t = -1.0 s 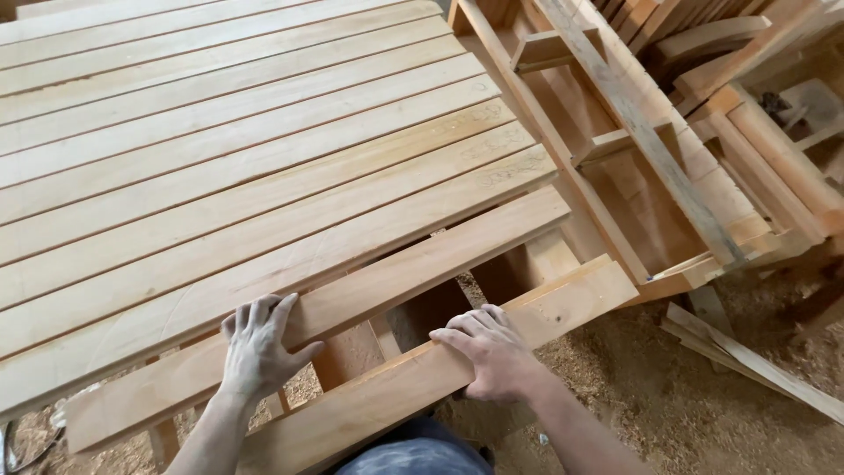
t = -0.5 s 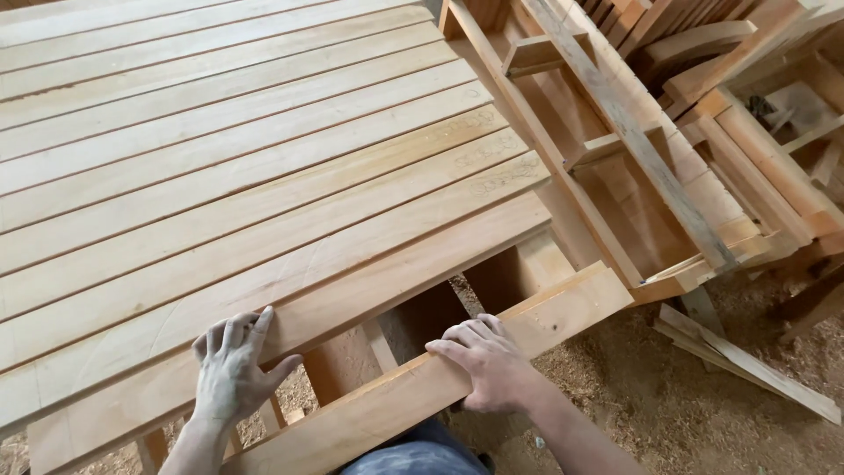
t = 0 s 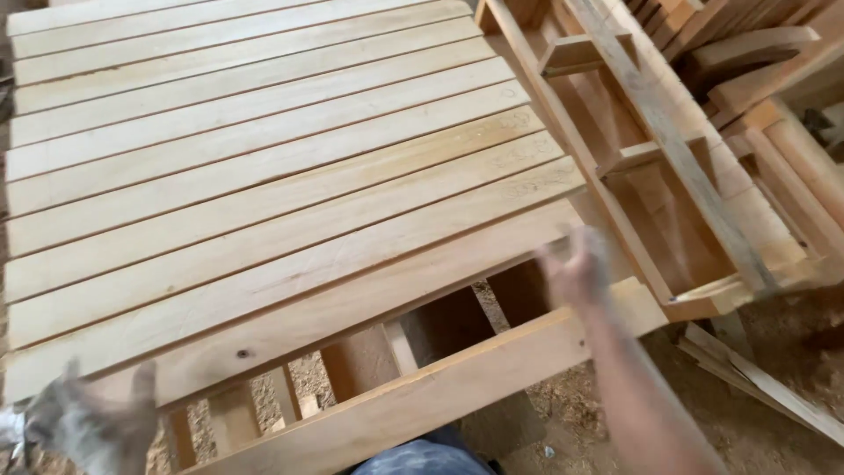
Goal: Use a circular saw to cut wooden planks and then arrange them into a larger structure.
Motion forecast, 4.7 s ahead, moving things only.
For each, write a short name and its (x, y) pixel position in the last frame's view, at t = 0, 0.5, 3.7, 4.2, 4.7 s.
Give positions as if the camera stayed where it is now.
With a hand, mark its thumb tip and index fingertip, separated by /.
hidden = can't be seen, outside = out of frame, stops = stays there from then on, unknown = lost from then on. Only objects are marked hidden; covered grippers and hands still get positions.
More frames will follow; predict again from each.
pinkish wooden plank with a dark knot: (353, 303) (376, 298) (334, 308) (332, 311) (336, 302)
left hand: (169, 366)/(100, 359) (105, 406)/(93, 407) unknown
right hand: (538, 253)/(561, 227) (562, 226)/(569, 221) (540, 223)/(564, 216) stops

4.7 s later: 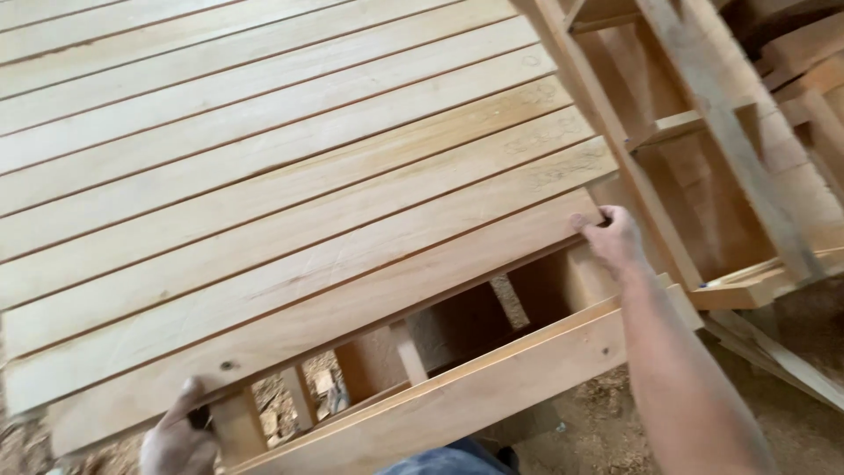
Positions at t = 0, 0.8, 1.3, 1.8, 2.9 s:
pinkish wooden plank with a dark knot: (351, 302) (373, 302) (343, 311) (339, 309) (339, 304)
left hand: (185, 428)/(193, 432) (205, 376)/(201, 384) (178, 391)/(182, 393) (137, 377)/(153, 377) (308, 470)/(296, 412)
right hand: (572, 218)/(599, 211) (585, 223)/(610, 216) (574, 220)/(599, 215) (570, 221)/(597, 216) (509, 445)/(480, 358)

